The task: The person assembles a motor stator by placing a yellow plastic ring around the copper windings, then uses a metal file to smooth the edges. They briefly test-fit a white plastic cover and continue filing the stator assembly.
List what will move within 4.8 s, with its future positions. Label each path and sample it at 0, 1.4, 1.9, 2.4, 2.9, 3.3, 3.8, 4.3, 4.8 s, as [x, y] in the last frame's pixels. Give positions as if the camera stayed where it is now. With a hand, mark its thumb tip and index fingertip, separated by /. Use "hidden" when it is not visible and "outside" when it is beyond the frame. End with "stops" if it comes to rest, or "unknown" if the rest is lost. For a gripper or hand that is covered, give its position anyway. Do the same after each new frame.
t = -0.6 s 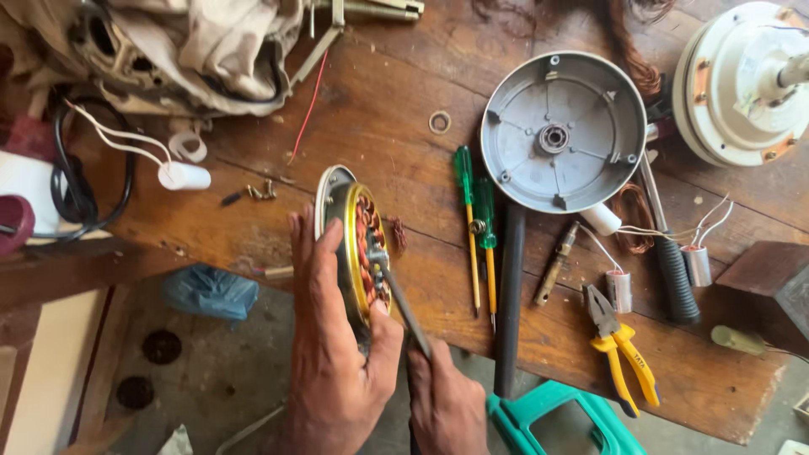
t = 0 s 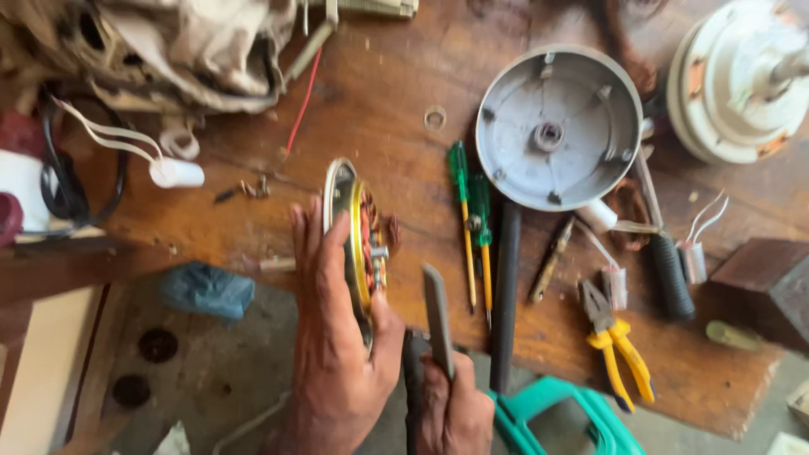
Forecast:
motor stator with copper windings and metal cover: [355, 250] [349, 256] [348, 257] [350, 255] [352, 254] [354, 253] [347, 236] [337, 211] [350, 222]
yellow plastic ring: [362, 249] [354, 257] [352, 257] [354, 256] [356, 254] [358, 253] [356, 244] [339, 219] [352, 227]
flat metal file: [440, 329] [401, 313] [409, 310] [408, 310] [411, 316] [438, 332] [574, 306] [623, 301] [620, 322]
left hand: [380, 299]/[335, 220] [373, 305]/[320, 228] [379, 308]/[324, 228] [377, 298]/[328, 226] [373, 296]/[331, 222] [377, 299]/[335, 228] [347, 255]/[317, 192] [323, 192]/[327, 138] [323, 225]/[313, 168]
right hand: [429, 361]/[429, 353] [416, 362]/[416, 351] [420, 360]/[423, 348] [422, 360]/[423, 346] [423, 363]/[426, 344] [426, 362]/[428, 347] [558, 356]/[579, 333] [587, 325]/[616, 301] [392, 220]/[432, 173]

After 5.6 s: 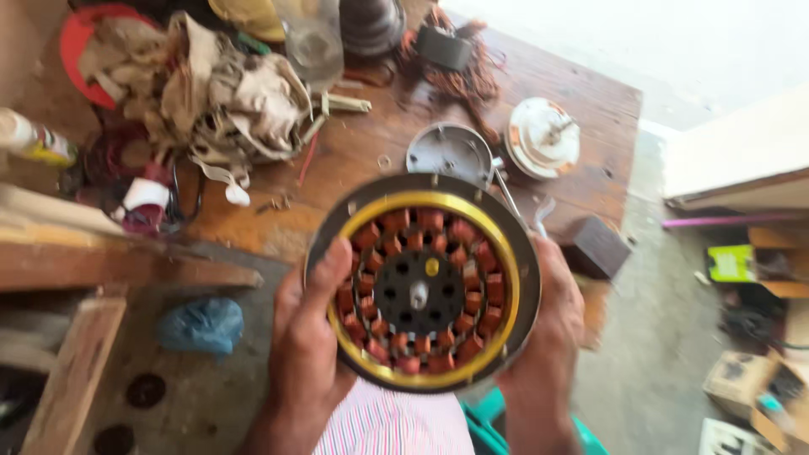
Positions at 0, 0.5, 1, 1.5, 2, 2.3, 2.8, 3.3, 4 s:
motor stator with copper windings and metal cover: [421, 286] [350, 266] [322, 251] [289, 234] [266, 268] [344, 249] [441, 276] [440, 275] [442, 283]
yellow plastic ring: [423, 288] [344, 276] [311, 252] [429, 237] [404, 222] [381, 208] [314, 168] stops
left hand: [333, 247]/[370, 236] [208, 245]/[264, 215] [261, 225]/[296, 252] [180, 211]/[236, 220] [155, 256]/[195, 243] [241, 231]/[277, 215] [344, 268]/[367, 218] [339, 264]/[367, 216] [331, 265]/[360, 219]
right hand: [543, 255]/[513, 228] [376, 197]/[371, 183] [289, 331]/[326, 190] [401, 260]/[460, 185] [317, 237]/[332, 208] [446, 226]/[443, 182] [604, 277]/[566, 204] [602, 281]/[572, 200] [598, 282]/[563, 221]

